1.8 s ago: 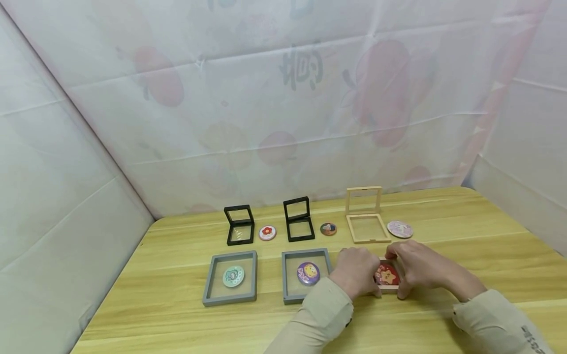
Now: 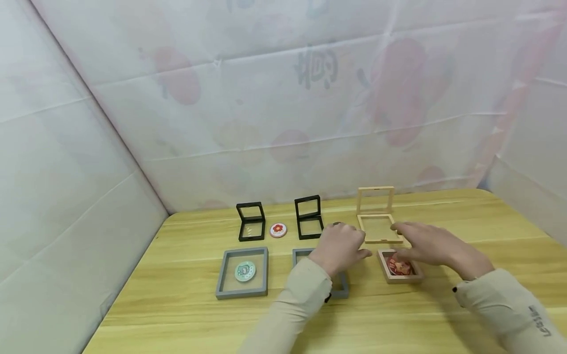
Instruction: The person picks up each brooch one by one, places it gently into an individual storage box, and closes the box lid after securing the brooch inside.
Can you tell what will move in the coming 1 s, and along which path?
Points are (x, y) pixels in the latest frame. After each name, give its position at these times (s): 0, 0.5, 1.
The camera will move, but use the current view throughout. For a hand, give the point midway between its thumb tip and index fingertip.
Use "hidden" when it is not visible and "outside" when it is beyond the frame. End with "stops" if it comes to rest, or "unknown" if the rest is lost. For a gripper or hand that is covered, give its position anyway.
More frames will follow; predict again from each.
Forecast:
left hand: (370, 254) (346, 250) (332, 248)
right hand: (399, 248) (371, 246) (360, 240)

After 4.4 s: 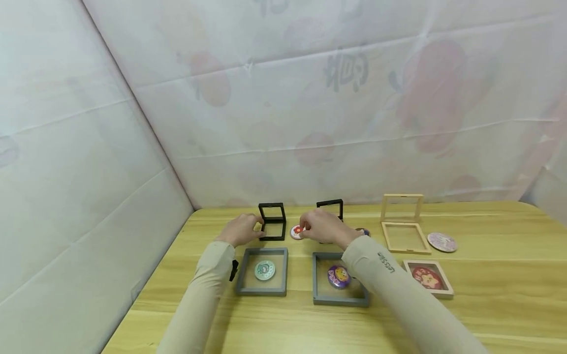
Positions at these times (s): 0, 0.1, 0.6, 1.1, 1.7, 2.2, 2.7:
left hand: (266, 232) (265, 232) (267, 233) (267, 237) (269, 243) stops

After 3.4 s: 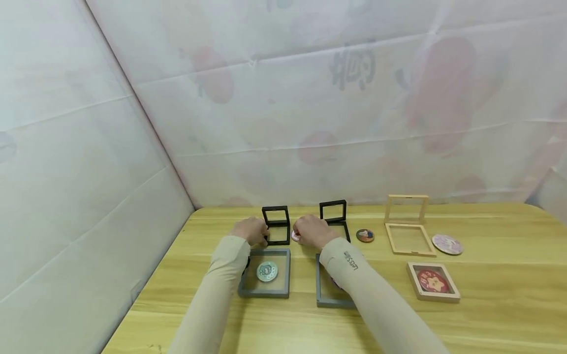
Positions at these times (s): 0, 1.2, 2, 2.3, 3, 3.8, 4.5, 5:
white round brooch with red flower: (297, 234) (291, 229) (285, 232) (283, 232) (281, 234) stops
left hand: (271, 244) (271, 245) (268, 247) (270, 246) (267, 247) (268, 247) (272, 245) (270, 230)
right hand: (303, 241) (298, 233) (290, 237) (287, 238) (285, 240) (281, 237) (281, 237) (287, 225)

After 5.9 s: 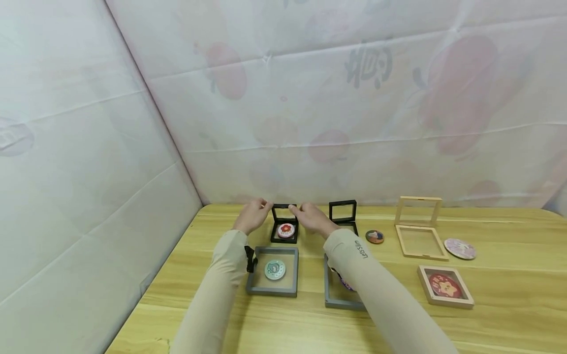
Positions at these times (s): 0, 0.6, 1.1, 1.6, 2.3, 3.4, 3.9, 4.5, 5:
left hand: (274, 205) (277, 205) (279, 207) (278, 212) (280, 220) (281, 229) (281, 233) stops
right hand: (296, 213) (296, 207) (294, 209) (293, 219) (293, 222) (294, 236) stops

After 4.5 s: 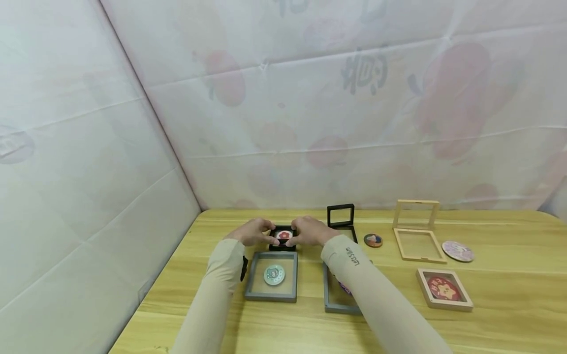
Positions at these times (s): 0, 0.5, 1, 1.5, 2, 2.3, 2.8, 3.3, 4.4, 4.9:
left hand: (281, 239) (281, 241) (281, 241) (279, 243) (279, 242) (278, 242) (279, 242) (279, 242) (291, 228) (308, 228)
right hand: (293, 243) (293, 244) (293, 246) (296, 246) (296, 246) (295, 245) (296, 244) (295, 244) (296, 227) (306, 231)

